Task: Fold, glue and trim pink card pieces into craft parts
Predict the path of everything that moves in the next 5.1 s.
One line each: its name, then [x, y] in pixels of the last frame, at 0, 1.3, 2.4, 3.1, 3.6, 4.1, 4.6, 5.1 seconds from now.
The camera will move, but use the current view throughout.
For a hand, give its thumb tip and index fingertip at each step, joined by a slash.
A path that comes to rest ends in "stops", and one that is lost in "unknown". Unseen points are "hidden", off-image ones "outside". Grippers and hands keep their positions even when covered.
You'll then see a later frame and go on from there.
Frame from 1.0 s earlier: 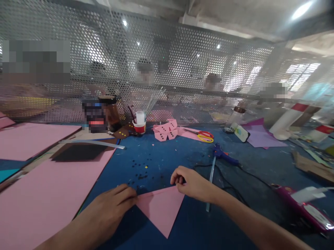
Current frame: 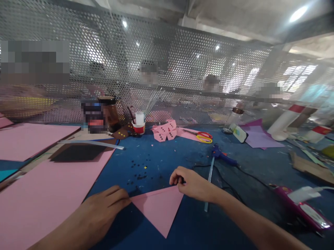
left hand: [116, 201]/[133, 206] [115, 202]/[128, 207] [115, 201]/[124, 205] [141, 190]/[146, 192] [146, 181]/[147, 192] [147, 190]/[144, 199] [146, 189]/[144, 197] [148, 192]/[153, 196]
right hand: [184, 186]/[172, 186] [189, 185]/[174, 185] [180, 185]/[174, 185] [179, 186]/[176, 187] [180, 184]/[177, 185] [180, 173]/[176, 174] [174, 205]/[166, 204] [166, 221]/[168, 219]

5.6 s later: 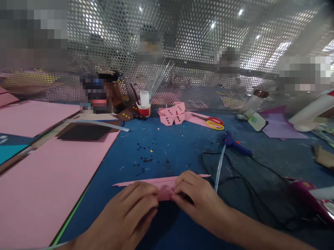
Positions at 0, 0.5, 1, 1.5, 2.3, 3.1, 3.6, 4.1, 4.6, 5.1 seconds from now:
left hand: [152, 206]/[161, 204] [156, 218]/[170, 206] [161, 219]/[169, 203] [160, 220]/[169, 203] [160, 220]/[170, 203] [159, 215]/[169, 199] [162, 219]/[169, 203] [159, 220]/[168, 204] [152, 216]/[162, 204] [143, 219]/[155, 205]
right hand: [174, 195]/[176, 199] [174, 195]/[174, 193] [173, 203]/[171, 200] [173, 201]/[171, 198] [173, 200]/[170, 198] [173, 203]/[171, 200] [174, 204]/[171, 203] [176, 208]/[173, 206] [179, 210]/[178, 210] [182, 211]/[178, 208]

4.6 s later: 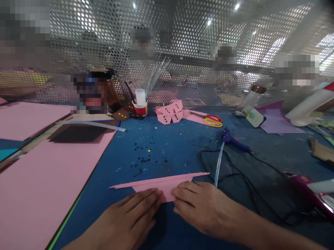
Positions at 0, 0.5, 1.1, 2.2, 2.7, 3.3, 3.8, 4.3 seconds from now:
left hand: [151, 218]/[161, 205] [142, 221]/[154, 206] [140, 223]/[152, 208] [147, 214]/[161, 205] [149, 213]/[162, 206] [152, 215]/[165, 204] [147, 217]/[160, 207] [140, 219]/[156, 205]
right hand: [178, 210]/[178, 210] [182, 211]/[178, 207] [185, 211]/[181, 208] [175, 211]/[171, 207] [179, 213]/[178, 208] [177, 217]/[173, 207] [179, 217]/[179, 209] [181, 216]/[182, 210]

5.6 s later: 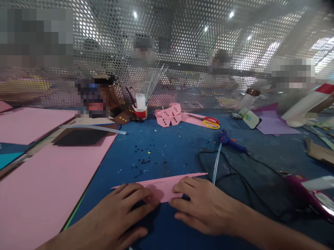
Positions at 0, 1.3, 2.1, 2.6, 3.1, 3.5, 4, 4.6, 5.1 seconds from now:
pink triangular folded card: [163, 188] hidden [165, 188] [166, 187] [167, 187] [167, 188] [154, 169] [174, 175] [170, 179]
red and yellow scissors: [207, 121] [207, 121] [207, 121] [207, 121] [204, 120] [208, 119] [224, 127] [206, 166] [201, 167]
right hand: [178, 218]/[172, 205] [232, 145]/[231, 139] [229, 142]/[228, 135] [220, 132]/[216, 129] [206, 124]/[207, 120] [209, 120]/[210, 114] [211, 131]/[211, 134] [185, 169]/[195, 165] [180, 171]/[191, 167]

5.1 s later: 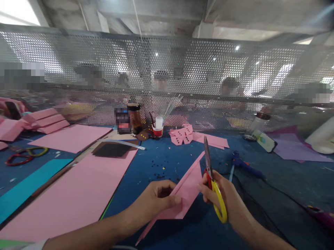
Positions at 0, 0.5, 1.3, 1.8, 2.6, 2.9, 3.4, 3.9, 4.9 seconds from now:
pink triangular folded card: [184, 194] [182, 193] [163, 171] [163, 168] [169, 174] stops
red and yellow scissors: [212, 185] [209, 187] [207, 199] [206, 199] [204, 203] stops
left hand: [183, 198]/[180, 199] [185, 205]/[178, 202] [167, 172]/[166, 175] [167, 170]/[165, 172] [171, 178]/[168, 181] [172, 180]/[170, 182] [174, 180]/[174, 182] [173, 184]/[173, 185] [174, 185]/[173, 187]
right hand: [193, 187]/[203, 185] [190, 189]/[200, 187] [198, 205]/[210, 210] [197, 207]/[211, 211] [198, 213]/[210, 214] [200, 215]/[211, 214] [198, 215]/[211, 215] [199, 216]/[211, 215] [198, 218]/[211, 217]

